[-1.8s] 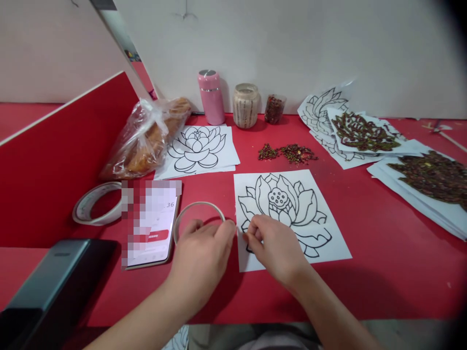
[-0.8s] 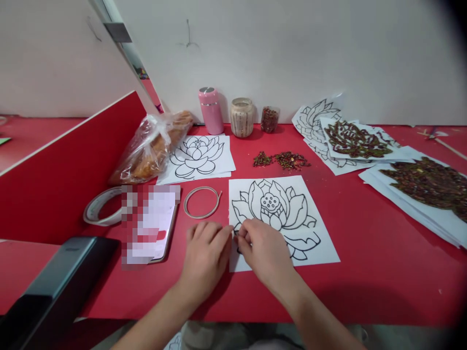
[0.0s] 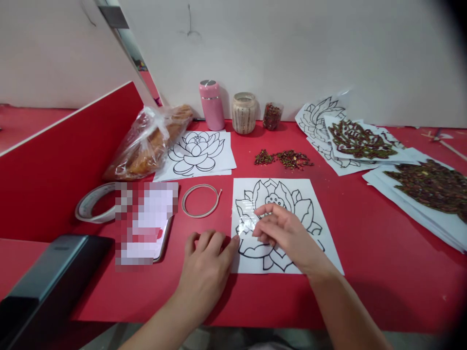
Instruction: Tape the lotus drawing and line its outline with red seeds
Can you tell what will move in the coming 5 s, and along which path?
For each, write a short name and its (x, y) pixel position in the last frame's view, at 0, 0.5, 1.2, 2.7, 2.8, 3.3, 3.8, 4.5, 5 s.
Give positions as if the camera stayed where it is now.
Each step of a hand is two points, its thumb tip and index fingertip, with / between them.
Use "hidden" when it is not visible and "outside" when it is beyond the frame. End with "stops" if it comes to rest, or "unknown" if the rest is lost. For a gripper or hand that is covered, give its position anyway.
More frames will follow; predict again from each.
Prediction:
strip of clear tape: (247, 223) (277, 234) (276, 239) (293, 244) (293, 243) (271, 242) (269, 241) (269, 240) (273, 242)
lotus drawing with seed pod: (282, 223) (280, 224) (274, 226) (291, 232) (291, 232) (267, 231) stops
left hand: (224, 250)/(238, 239) (223, 250)/(238, 240) (280, 258)/(289, 242) (324, 286)/(327, 266) (340, 296)/(335, 264) (320, 285)/(315, 258) (317, 279)/(314, 255) (318, 277)/(318, 254) (337, 283)/(327, 257)
right hand: (260, 225)/(255, 219) (326, 218)/(318, 211) (320, 265)/(307, 253) (348, 251)/(340, 239) (349, 251)/(342, 237) (333, 233)/(333, 211) (325, 236)/(328, 206) (340, 231)/(335, 213) (332, 238)/(319, 232)

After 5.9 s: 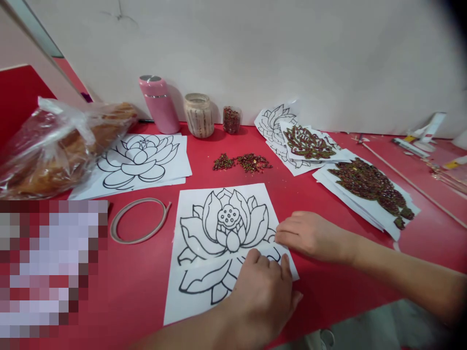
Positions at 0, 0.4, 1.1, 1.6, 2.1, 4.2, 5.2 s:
thin tape roll: (139, 221) (139, 221) (139, 221) (139, 221) (139, 221) (139, 221) (75, 212)
left hand: (298, 292)/(286, 258) (298, 293)/(285, 261) (298, 294)/(286, 258) (298, 292)/(286, 254) (297, 293)/(287, 254) (275, 290)/(274, 282) (88, 236)/(98, 234)
right hand: (283, 241)/(279, 243) (283, 244)/(280, 244) (285, 245)/(285, 246) (282, 241)/(285, 245) (272, 226)/(275, 230) (341, 269)/(333, 253) (280, 203)/(278, 199)

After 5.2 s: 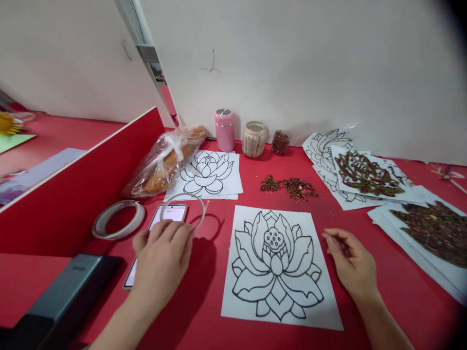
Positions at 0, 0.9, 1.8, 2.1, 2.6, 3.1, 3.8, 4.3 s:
thin tape roll: (182, 214) (119, 220) (113, 223) stops
left hand: (190, 234)/(193, 232) (130, 218)/(122, 230) (247, 246)/(242, 220) (201, 264)/(189, 235) (165, 276)/(133, 251) (159, 275)/(130, 250) (191, 274)/(172, 251) (288, 298)/(292, 274)
right hand: (329, 239)/(327, 233) (327, 241)/(327, 234) (319, 246)/(317, 225) stops

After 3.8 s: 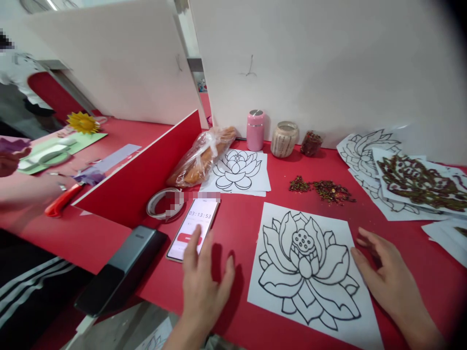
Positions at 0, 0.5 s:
left hand: (226, 255)/(213, 230) (330, 288)/(334, 265)

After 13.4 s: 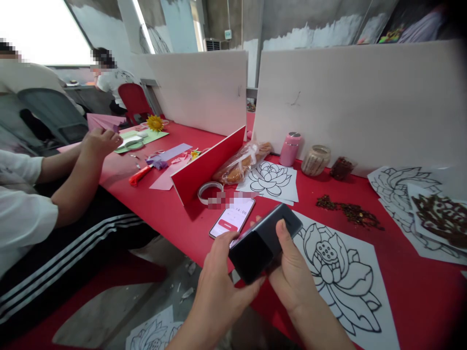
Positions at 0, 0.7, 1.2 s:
black power bank: (266, 243) (236, 241) (175, 242)
left hand: (254, 272)/(240, 237) (229, 270)/(217, 244) (178, 256)/(166, 251)
right hand: (280, 220)/(267, 219) (250, 223)/(244, 216) (181, 241)/(185, 226)

